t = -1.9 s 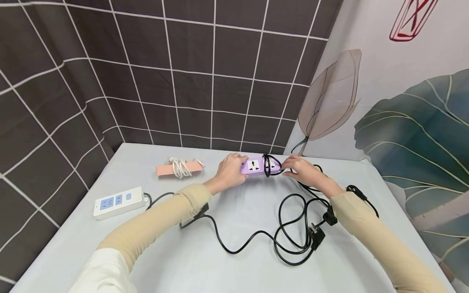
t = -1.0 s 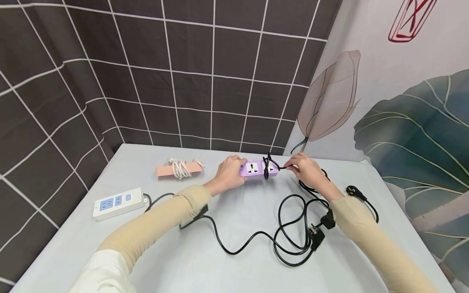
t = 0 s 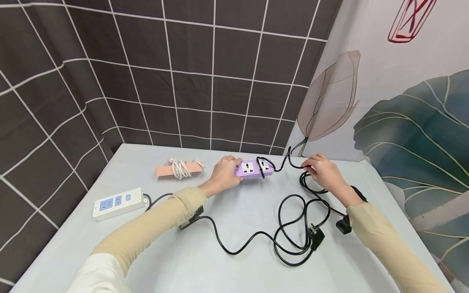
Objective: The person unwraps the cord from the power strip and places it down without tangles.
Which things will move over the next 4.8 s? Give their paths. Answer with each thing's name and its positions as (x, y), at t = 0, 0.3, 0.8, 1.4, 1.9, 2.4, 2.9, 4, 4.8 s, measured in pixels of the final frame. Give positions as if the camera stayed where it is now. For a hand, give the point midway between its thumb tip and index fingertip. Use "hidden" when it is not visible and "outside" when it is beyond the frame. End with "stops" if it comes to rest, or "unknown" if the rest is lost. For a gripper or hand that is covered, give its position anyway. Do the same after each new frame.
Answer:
right hand: (309, 168) (304, 169) (295, 160) (294, 167) (295, 167) (303, 164) (310, 172) (339, 167) (353, 179)

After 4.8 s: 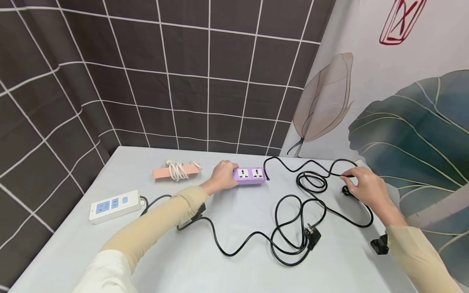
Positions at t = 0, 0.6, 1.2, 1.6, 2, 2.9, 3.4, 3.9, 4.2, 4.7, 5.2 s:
purple power strip with black cord: (247, 175) (246, 175) (248, 174) (246, 175) (245, 175) (240, 174) (226, 170) stops
left hand: (241, 175) (239, 175) (242, 178) (239, 177) (237, 177) (225, 176) (209, 185) (187, 189) (180, 180) (177, 166) (169, 162)
right hand: (348, 179) (351, 190) (343, 201) (339, 203) (338, 202) (337, 200) (329, 192) (285, 190) (262, 180) (230, 163) (210, 155)

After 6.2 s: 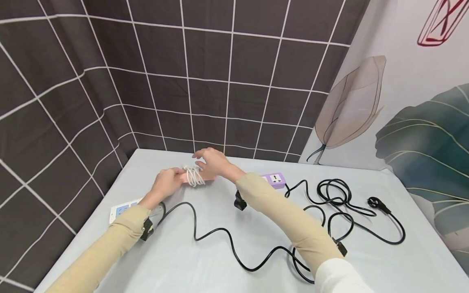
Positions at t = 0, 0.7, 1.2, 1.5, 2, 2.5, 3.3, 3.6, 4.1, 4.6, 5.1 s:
right hand: (197, 161) (187, 161) (184, 166) (185, 164) (187, 160) (195, 160) (209, 167) (209, 172) (209, 175) stops

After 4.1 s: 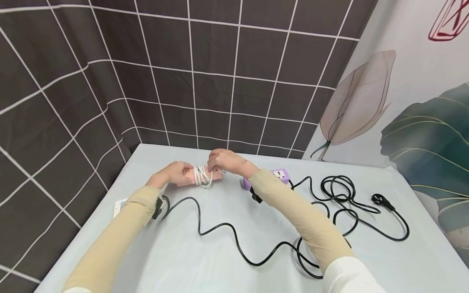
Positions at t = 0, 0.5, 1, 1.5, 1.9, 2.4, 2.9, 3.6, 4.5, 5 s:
pink power strip with white cord: (201, 176) (200, 177) (200, 176) (199, 174) (195, 167) (196, 166) (198, 170) (200, 175) (199, 174) (194, 171)
right hand: (213, 171) (212, 172) (216, 172) (217, 173) (223, 175) (230, 172) (233, 168) (234, 162) (241, 157) (243, 161)

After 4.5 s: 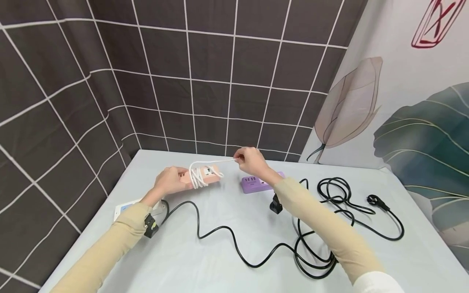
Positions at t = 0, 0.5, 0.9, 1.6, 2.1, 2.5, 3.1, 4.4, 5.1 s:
right hand: (239, 160) (241, 164) (239, 166) (238, 174) (234, 177) (227, 173) (201, 174) (208, 178) (217, 174)

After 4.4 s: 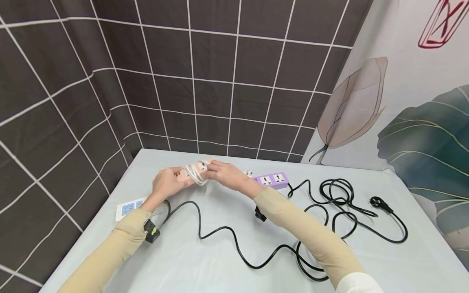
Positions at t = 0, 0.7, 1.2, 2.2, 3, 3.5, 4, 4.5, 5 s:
pink power strip with white cord: (193, 173) (191, 173) (193, 176) (194, 178) (187, 175) (182, 172) (180, 168) (181, 165) (185, 163)
left hand: (188, 176) (185, 177) (187, 179) (187, 179) (181, 177) (176, 175) (172, 171) (172, 169) (177, 167)
right hand: (210, 178) (219, 174) (225, 169) (230, 162) (234, 164) (235, 168) stops

